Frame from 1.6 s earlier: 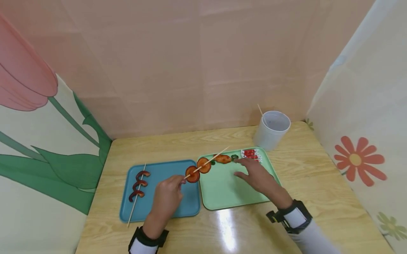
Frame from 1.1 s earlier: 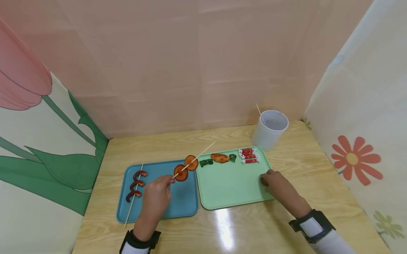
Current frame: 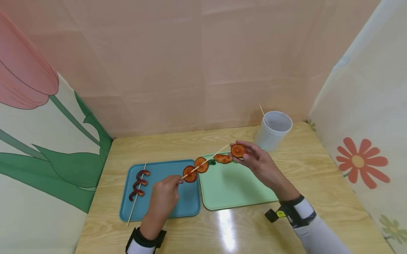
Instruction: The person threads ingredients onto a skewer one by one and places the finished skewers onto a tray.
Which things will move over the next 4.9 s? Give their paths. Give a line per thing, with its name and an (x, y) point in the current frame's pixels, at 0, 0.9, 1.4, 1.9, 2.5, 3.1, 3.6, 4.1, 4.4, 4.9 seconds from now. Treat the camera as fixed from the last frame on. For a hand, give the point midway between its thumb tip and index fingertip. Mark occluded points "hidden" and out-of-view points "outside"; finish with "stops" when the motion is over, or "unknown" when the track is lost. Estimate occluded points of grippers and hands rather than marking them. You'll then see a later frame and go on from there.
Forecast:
round orange-brown mushroom: (238, 150) (235, 146) (235, 147) (236, 146) (236, 145) (236, 145) (236, 145) (227, 152) (220, 157) (215, 160)
right hand: (250, 149) (247, 145) (247, 146) (248, 146) (248, 146) (247, 145) (247, 145) (237, 154) (232, 160) (227, 161)

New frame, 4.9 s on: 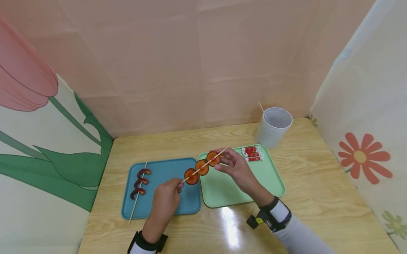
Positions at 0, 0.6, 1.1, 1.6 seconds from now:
wooden skewer with mushrooms: (203, 167) (153, 180) stops
round orange-brown mushroom: (214, 158) (158, 166) stops
left hand: (192, 184) (161, 200) stops
right hand: (226, 159) (261, 155) (284, 144) (302, 107)

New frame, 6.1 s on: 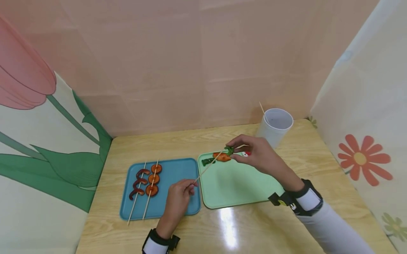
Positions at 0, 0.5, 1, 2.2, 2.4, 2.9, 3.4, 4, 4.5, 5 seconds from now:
wooden skewer: (209, 166) (209, 166) (209, 166) (208, 168) (202, 169) (194, 176) (195, 176) (207, 171) stops
small green pepper piece: (229, 150) (227, 152) (227, 151) (205, 172) (199, 174) (192, 181) (193, 180) (202, 179) stops
orange chicken wing: (222, 157) (222, 157) (222, 157) (222, 157) (222, 157) (218, 156) (221, 148) (225, 135) stops
left hand: (206, 184) (204, 183) (203, 184) (207, 180) (202, 182) (198, 189) (199, 189) (209, 190) stops
right hand: (240, 152) (238, 154) (237, 152) (219, 169) (228, 158) (231, 157) (232, 150) (237, 133) (238, 131) (234, 135)

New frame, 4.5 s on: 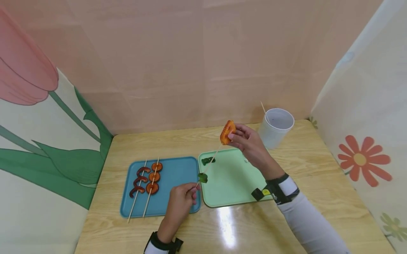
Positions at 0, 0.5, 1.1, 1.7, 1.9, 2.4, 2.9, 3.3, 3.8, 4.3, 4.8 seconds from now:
wooden skewer: (207, 170) (207, 169) (203, 164) (191, 169) (192, 169) (202, 171) (203, 171) (203, 170) (200, 172) (176, 177) (169, 186)
small green pepper piece: (202, 178) (204, 176) (202, 168) (190, 174) (190, 175) (199, 178) (200, 178) (200, 177) (197, 179) (175, 183) (168, 190)
orange chicken wing: (228, 133) (225, 134) (206, 150) (194, 157) (195, 158) (206, 162) (206, 162) (206, 161) (203, 162) (178, 167) (171, 176)
long green pepper piece: (208, 160) (208, 160) (208, 160) (208, 160) (210, 156) (221, 138) (219, 139) (215, 142) (210, 148) (181, 155) (173, 166)
left hand: (209, 188) (210, 188) (210, 179) (199, 185) (200, 185) (207, 189) (207, 189) (207, 188) (205, 187) (187, 191) (180, 198)
right hand: (240, 130) (236, 134) (220, 148) (219, 160) (220, 158) (231, 141) (230, 142) (226, 145) (220, 150) (235, 146) (244, 147)

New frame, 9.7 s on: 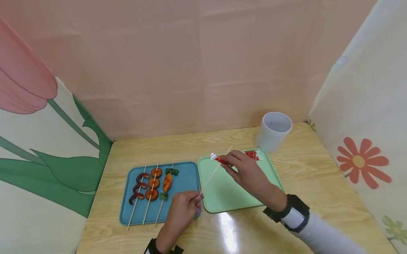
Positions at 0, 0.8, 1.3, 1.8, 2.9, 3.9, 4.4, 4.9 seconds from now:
wooden skewer: (214, 172) (204, 164) (203, 164) (205, 166) (213, 172) (211, 167) (213, 167) (204, 164)
red and white crab stick: (221, 160) (199, 174) (197, 175) (198, 175) (206, 179) (204, 176) (206, 175) (197, 173)
red and white crab stick: (254, 158) (254, 158) (248, 161) (250, 154) (231, 148) (209, 164) (211, 166) (203, 165)
left hand: (213, 196) (205, 190) (204, 191) (205, 190) (209, 194) (208, 190) (212, 190) (203, 189)
right hand: (230, 165) (255, 158) (264, 159) (260, 156) (242, 150) (222, 166) (222, 169) (235, 163)

